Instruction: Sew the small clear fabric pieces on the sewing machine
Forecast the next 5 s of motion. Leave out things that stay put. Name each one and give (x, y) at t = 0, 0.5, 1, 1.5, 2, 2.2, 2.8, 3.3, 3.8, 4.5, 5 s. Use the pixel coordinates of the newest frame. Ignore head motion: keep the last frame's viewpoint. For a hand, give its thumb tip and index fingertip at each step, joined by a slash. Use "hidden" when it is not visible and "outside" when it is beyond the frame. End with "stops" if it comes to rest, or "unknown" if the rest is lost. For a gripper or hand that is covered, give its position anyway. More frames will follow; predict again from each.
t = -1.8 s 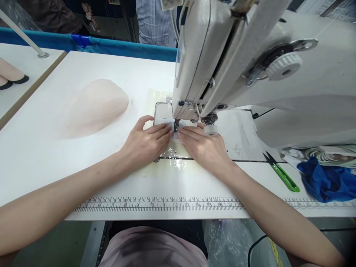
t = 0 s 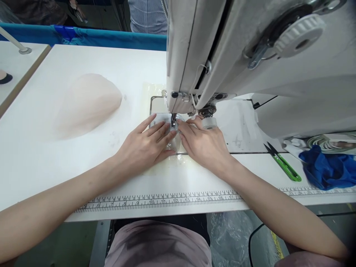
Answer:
sheer pale pink fabric piece: (175, 136) (174, 137) (173, 140) (173, 140) (173, 139) (173, 137) (172, 134) (172, 131) (171, 130) (172, 129) (166, 136)
left hand: (175, 149)/(177, 132) (176, 148)/(176, 130) (172, 162)/(173, 144) (165, 150)/(173, 140) (165, 148)/(173, 139) (166, 145)/(175, 136) (167, 147)/(173, 137) (170, 145)/(172, 131) (169, 145)/(171, 130) (170, 139)/(172, 123) (174, 158)/(170, 150)
right hand: (186, 132)/(179, 125) (186, 132)/(180, 120) (183, 143)/(180, 140) (181, 145)/(177, 148) (182, 144)/(178, 146) (183, 140)/(177, 140) (181, 140)/(175, 139) (176, 140)/(175, 133) (179, 138)/(176, 132) (179, 135)/(178, 127) (183, 139)/(169, 136)

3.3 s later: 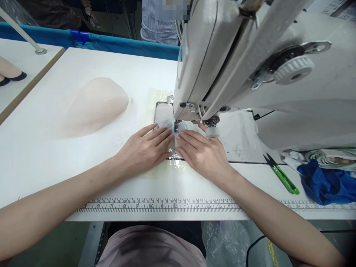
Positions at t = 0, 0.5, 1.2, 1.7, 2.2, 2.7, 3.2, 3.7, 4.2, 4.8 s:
sheer pale pink fabric piece: (175, 136) (174, 136) (175, 134) (169, 141) (173, 154) (171, 155) (172, 158) stops
left hand: (172, 150)/(175, 136) (172, 150)/(174, 135) (172, 144)/(175, 129) (176, 163)/(173, 155) (162, 142)/(158, 138) (165, 147)/(160, 151) (168, 151)/(167, 151) (167, 148)/(170, 147) (168, 149)/(171, 147) (169, 148)/(167, 153)
right hand: (179, 145)/(177, 138) (181, 143)/(179, 137) (181, 141)/(181, 132) (186, 145)/(172, 141) (186, 157)/(185, 170) (178, 156)/(178, 152) (178, 151)/(177, 153) (181, 150)/(176, 148) (181, 152)/(173, 148) (183, 152)/(176, 153)

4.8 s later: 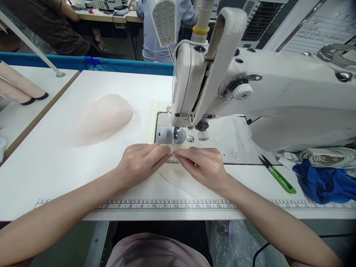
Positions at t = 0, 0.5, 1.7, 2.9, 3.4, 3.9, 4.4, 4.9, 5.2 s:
sheer pale pink fabric piece: (172, 159) (174, 164) (177, 154) (176, 149) (177, 148) (180, 150) (182, 146) (180, 147) (179, 150)
left hand: (169, 151)/(167, 155) (171, 155)/(171, 157) (173, 159)/(176, 151) (173, 153)/(178, 145) (173, 150)/(179, 143) (170, 154)/(180, 146) (174, 148)/(179, 145) (174, 146)/(174, 151) (172, 153)/(179, 148)
right hand: (181, 154)/(175, 155) (180, 162)/(180, 165) (188, 145)/(180, 146) (182, 145)/(180, 136) (183, 143)/(180, 134) (191, 155)/(188, 160) (187, 145)/(183, 145) (180, 147)/(185, 148) (186, 153)/(182, 156)

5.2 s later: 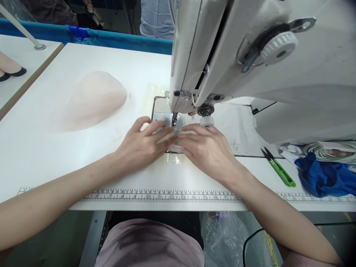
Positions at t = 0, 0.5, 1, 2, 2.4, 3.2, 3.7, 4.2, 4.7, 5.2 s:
sheer pale pink fabric piece: (176, 139) (175, 134) (175, 132) (174, 132) (174, 132) (171, 135) (172, 135) stops
left hand: (169, 142)/(177, 137) (168, 137)/(176, 132) (168, 142)/(175, 135) (170, 137)/(175, 130) (170, 139)/(176, 131) (157, 126)/(158, 118) (169, 137)/(174, 129) (174, 147)/(175, 132) stops
right hand: (184, 142)/(180, 145) (186, 138)/(180, 137) (181, 140)/(177, 135) (181, 136)/(179, 127) (178, 136)/(179, 125) (196, 139)/(179, 141) (190, 140)/(176, 134) (189, 137)/(179, 133) (190, 137)/(178, 131) (190, 136)/(178, 128)

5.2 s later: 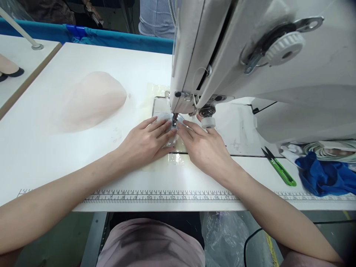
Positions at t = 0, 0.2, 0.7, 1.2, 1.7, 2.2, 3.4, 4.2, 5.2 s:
sheer pale pink fabric piece: (175, 133) (171, 132) (173, 128) (173, 134) (173, 132) (172, 129) (169, 123) (122, 145) (102, 98)
left hand: (174, 147)/(176, 131) (169, 146)/(174, 135) (174, 130)/(173, 125) (167, 145)/(176, 140) (166, 146)/(175, 138) (168, 141)/(176, 133) (169, 138)/(174, 128) (121, 133)/(125, 147) (95, 75)/(96, 72)
right hand: (191, 136)/(178, 129) (186, 134)/(177, 136) (180, 124)/(180, 125) (180, 141)/(175, 142) (179, 144)/(175, 140) (177, 143)/(175, 135) (187, 133)/(176, 128) (146, 154)/(138, 131) (113, 81)/(118, 82)

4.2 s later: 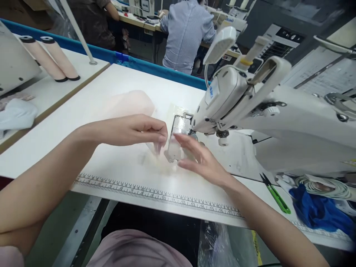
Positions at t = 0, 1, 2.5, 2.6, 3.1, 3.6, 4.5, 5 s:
sheer pale pink fabric piece: (157, 147) (135, 108) (130, 109) stops
sheer pale pink fabric piece: hidden hidden (250, 157) (249, 156) (259, 164) (277, 202) (190, 187) (194, 162)
left hand: (168, 137)/(162, 148) (136, 91)/(136, 89) (131, 139)/(141, 130) (150, 163)/(168, 162) (234, 167)/(234, 150) (247, 164)/(237, 171) (198, 157)/(185, 165) (187, 150)/(187, 152)
right hand: (177, 157)/(172, 138) (149, 98)/(151, 99) (203, 156)/(197, 150) (228, 159)/(223, 150) (282, 173)/(274, 168) (272, 175)/(260, 185) (197, 167)/(194, 155) (193, 154)/(194, 156)

